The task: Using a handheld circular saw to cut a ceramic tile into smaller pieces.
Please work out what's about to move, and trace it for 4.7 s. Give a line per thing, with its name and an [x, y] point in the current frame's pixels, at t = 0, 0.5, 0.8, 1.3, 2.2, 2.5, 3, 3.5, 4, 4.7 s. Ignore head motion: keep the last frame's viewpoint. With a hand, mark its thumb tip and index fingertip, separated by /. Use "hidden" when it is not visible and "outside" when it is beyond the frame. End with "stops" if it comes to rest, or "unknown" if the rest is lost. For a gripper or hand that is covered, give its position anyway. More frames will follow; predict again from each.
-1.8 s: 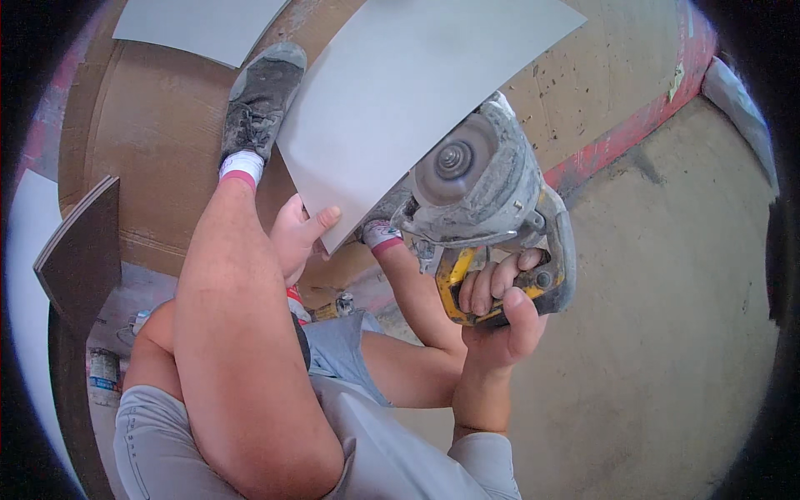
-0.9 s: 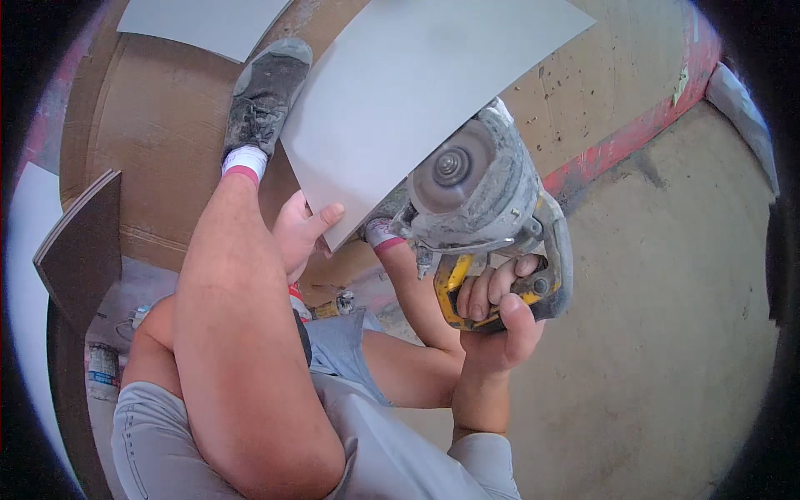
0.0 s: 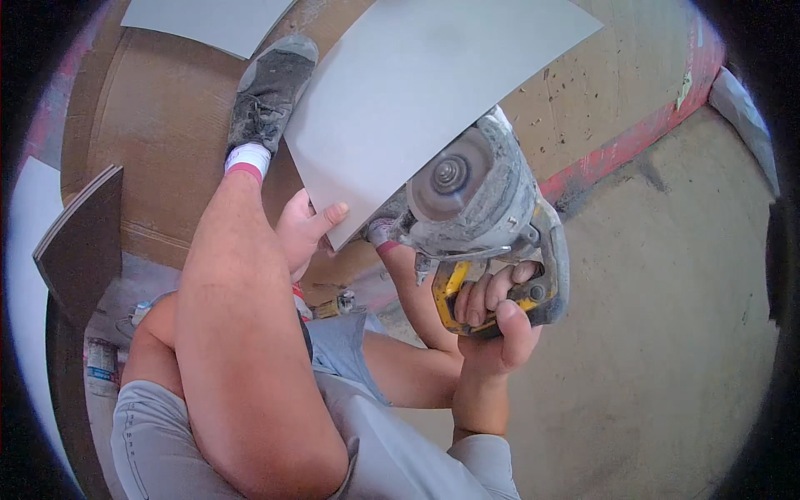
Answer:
gray and yellow handheld circular saw: [484, 211] [486, 213] [476, 217] [436, 223] [452, 226] [477, 226] [465, 228] [470, 231] [398, 237] [429, 243]
white ceramic tile: [404, 95] [407, 92] [403, 96] [386, 118] [399, 105] [415, 90] [416, 92] [423, 90] [377, 107] [405, 100]
left hand: [345, 202]/[343, 194] [346, 202]/[344, 195] [344, 203]/[344, 196] [338, 208]/[338, 202] [345, 203]/[344, 197] [353, 196]/[349, 190] [352, 197]/[350, 188] [358, 197]/[355, 186] [323, 205]/[323, 195] [347, 203]/[344, 193]
right hand: [510, 311]/[518, 270] [511, 313]/[520, 274] [499, 314]/[510, 274] [455, 301]/[465, 269] [473, 317]/[485, 282] [502, 326]/[510, 288] [486, 326]/[497, 292] [489, 330]/[502, 294] [410, 321]/[428, 292] [441, 337]/[458, 304]

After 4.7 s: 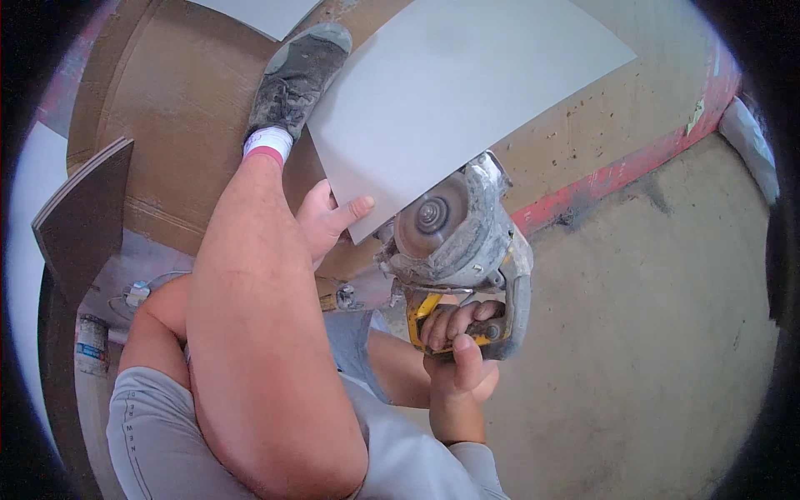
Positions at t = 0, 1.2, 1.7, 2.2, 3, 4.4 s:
gray and yellow handheld circular saw: [458, 247] [380, 257] [373, 251] [361, 258] [357, 262] [329, 260]
white ceramic tile: [440, 97] [392, 103] [390, 101] [385, 101] [382, 103] [369, 103]
left hand: [370, 198]/[365, 186] [323, 204]/[326, 192] [322, 198]/[322, 188] [317, 203]/[315, 190] [318, 203]/[319, 191] [305, 198]/[305, 188]
right hand: [463, 345]/[480, 312] [383, 347]/[404, 318] [374, 338]/[397, 310] [363, 347]/[386, 319] [358, 347]/[381, 322] [325, 334]/[356, 316]

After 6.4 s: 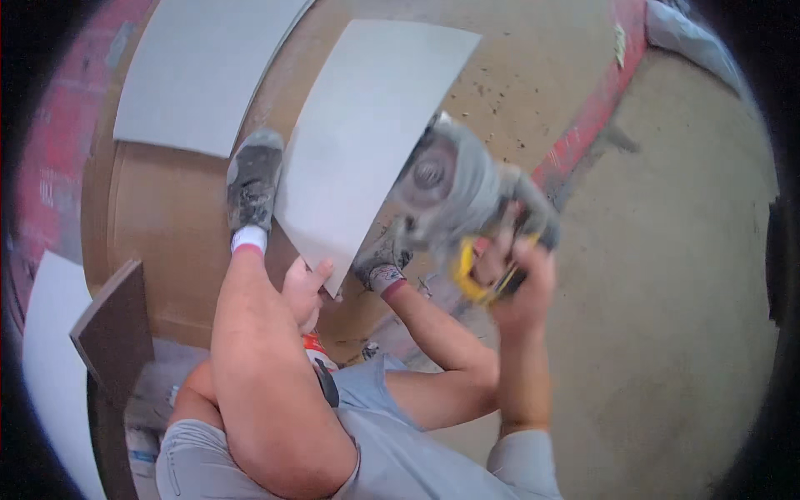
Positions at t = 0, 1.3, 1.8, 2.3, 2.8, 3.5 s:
gray and yellow handheld circular saw: [465, 200] [471, 164] stops
white ceramic tile: [362, 137] [298, 126] hidden hidden [207, 30] [207, 30]
white ceramic tile with brown back: [119, 335] [119, 335] [119, 335] [119, 335] [119, 335] outside
left hand: [329, 264]/[330, 256] [280, 328]/[295, 335] [261, 356]/[263, 342] [209, 368]/[208, 357] unknown
right hand: [513, 254]/[506, 231] [301, 205]/[313, 187] unknown

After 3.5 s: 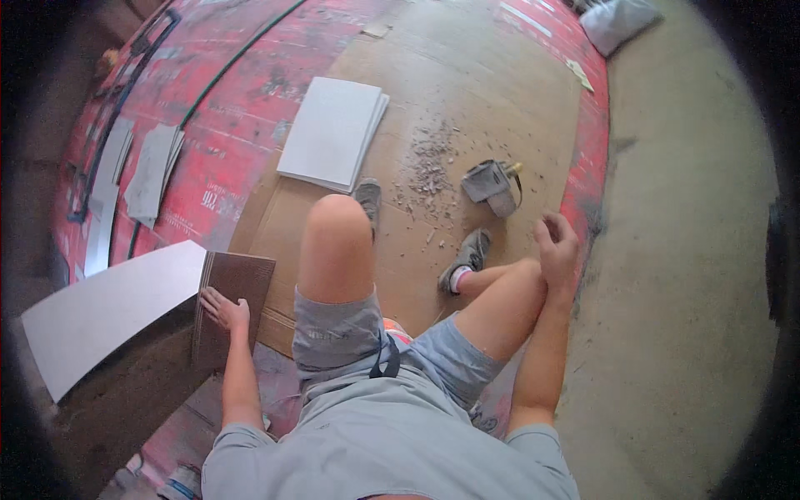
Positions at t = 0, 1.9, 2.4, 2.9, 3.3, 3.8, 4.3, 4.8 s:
gray and yellow handheld circular saw: [491, 186] [491, 186] [491, 186] [491, 186] [491, 186] [483, 126] [464, 120] [463, 78]
white ceramic tile with brown back: [238, 309] [554, 96] [484, 104] [419, 107] [427, 115] [439, 123] [435, 122] [426, 119]
left hand: [239, 299]/[207, 287] [519, 67]/[513, 65] [472, 94]/[454, 86] [402, 179]/[401, 184] [423, 144]/[430, 150] [432, 142]/[437, 147] [429, 140]/[434, 147] [421, 137]/[424, 144]
right hand: [541, 224]/[545, 219] [580, 185]/[582, 149] [498, 126]/[494, 122] [430, 126]/[430, 124] [432, 126]/[434, 128] [499, 113]/[500, 116] [475, 116]/[473, 118] [470, 80]/[471, 80]

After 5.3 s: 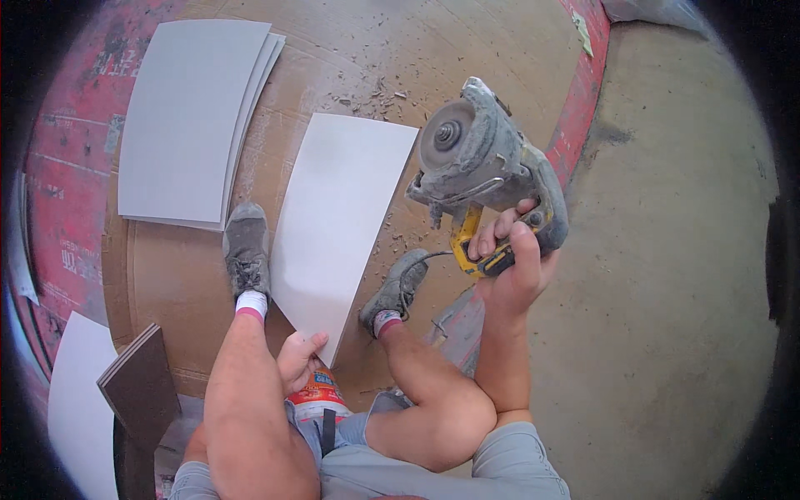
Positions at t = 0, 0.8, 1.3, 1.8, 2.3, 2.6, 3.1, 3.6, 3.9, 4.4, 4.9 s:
gray and yellow handheld circular saw: [481, 169] [479, 166] [475, 164] [436, 167] [408, 175] [409, 176] [402, 177] [393, 179] stops
white ceramic tile with brown back: [336, 221] [337, 219] [334, 220] [318, 222] [314, 224] stops
left hand: [323, 333]/[331, 326] [323, 333]/[332, 328] [321, 334]/[330, 331] [307, 331]/[314, 326] [300, 332]/[307, 325] stops
right hand: [519, 227]/[522, 201] [515, 219]/[517, 198] [512, 217]/[513, 196] [469, 216]/[478, 195] [439, 223]/[448, 201] [439, 225]/[448, 202] [432, 226]/[440, 201] stops

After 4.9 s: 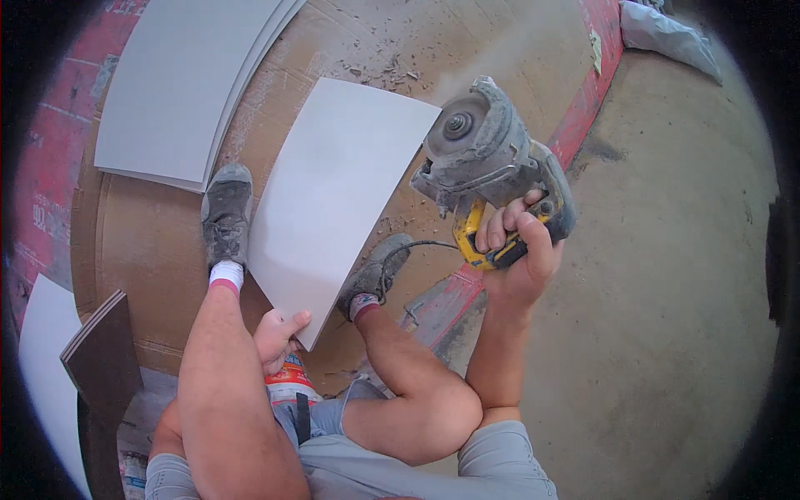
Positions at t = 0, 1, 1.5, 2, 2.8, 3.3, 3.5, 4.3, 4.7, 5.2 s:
gray and yellow handheld circular saw: [489, 161] [478, 169] [473, 173] [462, 176] [447, 185] [445, 192] [445, 196] [431, 206] [425, 206] [412, 213]
white ceramic tile with brown back: [330, 191] [326, 194] [328, 196] [324, 196] [321, 198] [322, 201] [322, 202] [319, 202] stops
right hand: [527, 218]/[530, 192] [518, 225]/[526, 199] [515, 227]/[517, 200] [504, 231]/[507, 203] [490, 240]/[495, 210] [487, 245]/[493, 218] [487, 250]/[492, 223] [476, 259]/[478, 232] [468, 261]/[470, 233] [456, 268]/[458, 240]

